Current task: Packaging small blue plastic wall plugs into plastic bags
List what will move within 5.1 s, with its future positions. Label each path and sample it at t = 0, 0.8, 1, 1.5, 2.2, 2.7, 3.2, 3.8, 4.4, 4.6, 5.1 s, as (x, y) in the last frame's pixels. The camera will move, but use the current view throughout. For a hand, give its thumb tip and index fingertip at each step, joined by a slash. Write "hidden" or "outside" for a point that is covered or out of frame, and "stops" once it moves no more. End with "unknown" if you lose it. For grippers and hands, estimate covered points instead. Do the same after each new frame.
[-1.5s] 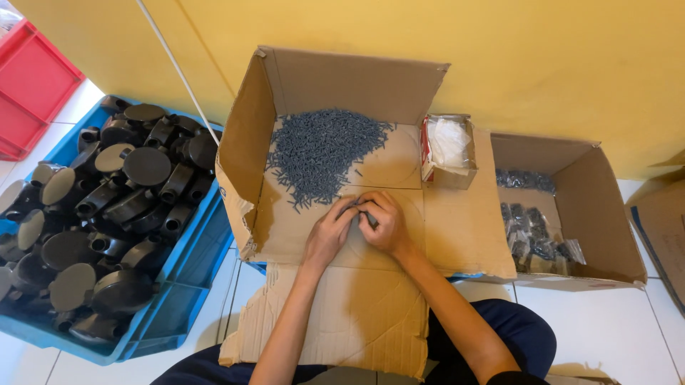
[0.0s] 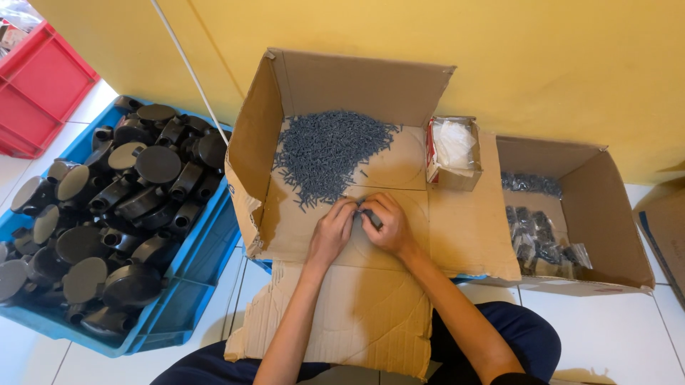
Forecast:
handful of blue wall plugs: hidden hidden hidden hidden hidden hidden (376, 164) (389, 189) (399, 192) (387, 194) (379, 193)
right hand: (360, 213)/(361, 209) (380, 205)/(374, 201) (387, 195)/(384, 182) (380, 189)/(384, 178) (382, 176)/(383, 166) (362, 176)/(363, 174) (369, 169)/(366, 162) (378, 194)/(372, 191) (386, 198)/(380, 193) (378, 202)/(371, 196) (365, 197)/(362, 191)

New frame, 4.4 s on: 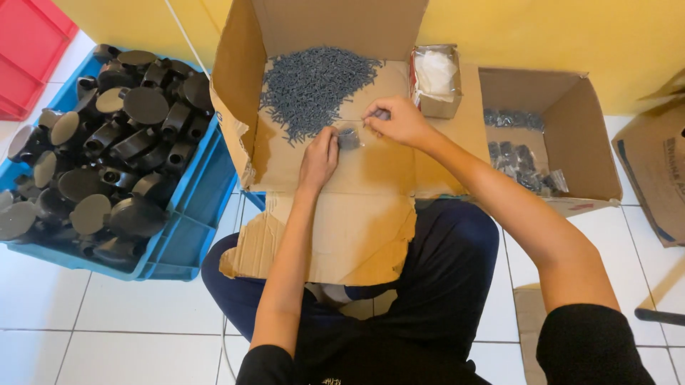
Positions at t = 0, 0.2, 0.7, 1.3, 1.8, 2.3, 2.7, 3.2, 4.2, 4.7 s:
handful of blue wall plugs: (381, 114) (370, 119) (363, 119) (360, 128) (364, 125) hidden hidden hidden hidden hidden
left hand: (334, 139)/(337, 137) (334, 137)/(338, 136) (339, 143)/(344, 141) (338, 137)/(343, 135) (338, 135)/(344, 134) (336, 137)/(343, 136) (338, 138)/(344, 136) (337, 137)/(343, 135) (345, 145)/(340, 119) (342, 142)/(338, 126)
right hand: (368, 122)/(363, 117) (362, 127)/(355, 122) (350, 124)/(346, 119) (350, 136)/(347, 132) (350, 133)/(348, 128) (347, 136)/(347, 134) (348, 137)/(346, 137) (349, 135)/(348, 134) (359, 115)/(355, 115) (355, 114)/(345, 97)

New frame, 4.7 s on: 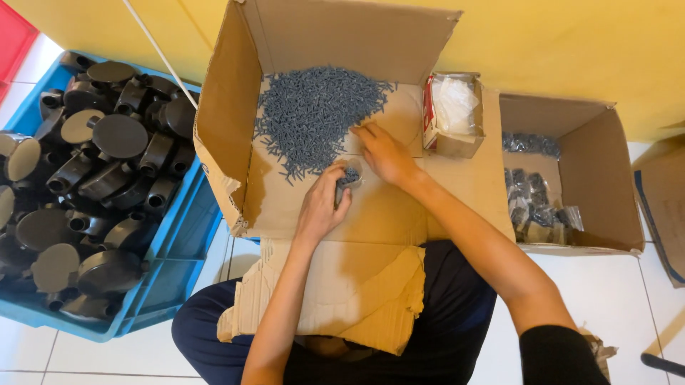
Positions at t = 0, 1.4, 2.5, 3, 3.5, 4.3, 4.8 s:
right hand: (364, 150)/(353, 131) (364, 178)/(362, 174) (360, 180)/(361, 179) (357, 178)/(356, 176) (357, 176)/(354, 173) (352, 174)/(351, 175) (360, 182)/(358, 178)

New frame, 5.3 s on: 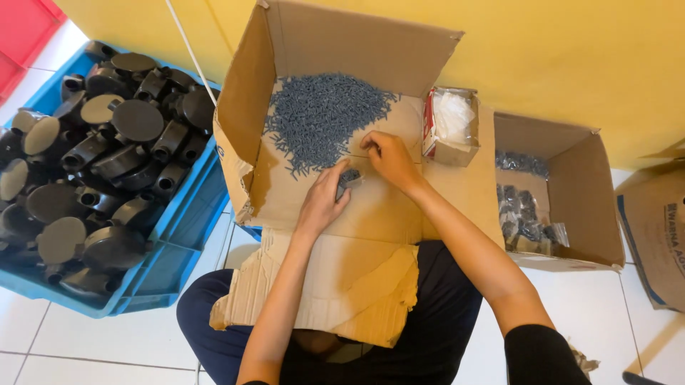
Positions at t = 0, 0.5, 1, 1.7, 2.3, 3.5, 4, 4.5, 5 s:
right hand: (371, 148)/(361, 148) (352, 144)/(351, 148) (364, 136)/(356, 133) (357, 171)/(349, 166) (358, 174)/(355, 171) (357, 181)/(359, 180) (355, 181)/(358, 179) (355, 179)/(357, 180) (361, 152)/(362, 156)

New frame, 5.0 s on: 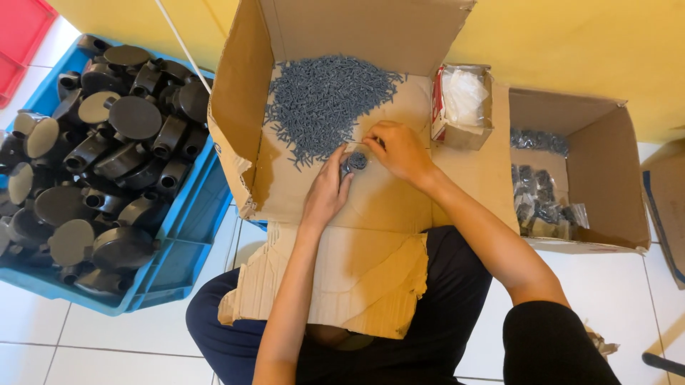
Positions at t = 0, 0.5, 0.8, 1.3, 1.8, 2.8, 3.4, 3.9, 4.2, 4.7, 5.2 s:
left hand: (352, 176)/(345, 145) (350, 177)/(347, 146) (352, 178)/(349, 146) (354, 178)/(350, 148) (353, 178)/(349, 150) (357, 177)/(355, 153) (357, 178)/(355, 155) (356, 178)/(357, 157) (356, 178)/(357, 157) (354, 178)/(356, 157) (358, 179)/(359, 162)
right hand: (365, 141)/(366, 144) (375, 139)/(367, 126) (372, 130)/(360, 119) (357, 118)/(356, 115) (371, 151)/(367, 146) (365, 159)/(365, 158) (365, 159)/(365, 160) (368, 154)/(370, 157) (366, 162)/(365, 160) (366, 160)/(365, 146) (363, 164)/(362, 158)

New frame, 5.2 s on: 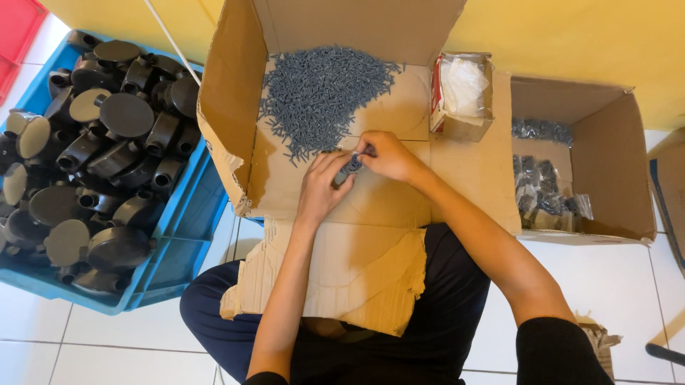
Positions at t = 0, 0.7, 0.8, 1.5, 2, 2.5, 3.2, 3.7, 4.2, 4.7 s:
left hand: (354, 175)/(354, 158) (352, 179)/(352, 158) (352, 179)/(351, 156) (354, 189)/(357, 159) (354, 190)/(356, 162) (353, 188)/(356, 160) (346, 173)/(345, 151) stops
right hand: (359, 159)/(359, 153) (357, 155)/(357, 150) (360, 153)/(359, 147) (356, 133)/(350, 129) (350, 138)/(347, 135) (351, 134)/(348, 134) (352, 153)/(347, 152) (348, 155)/(349, 152) (350, 165)/(352, 162) (351, 165)/(353, 162)

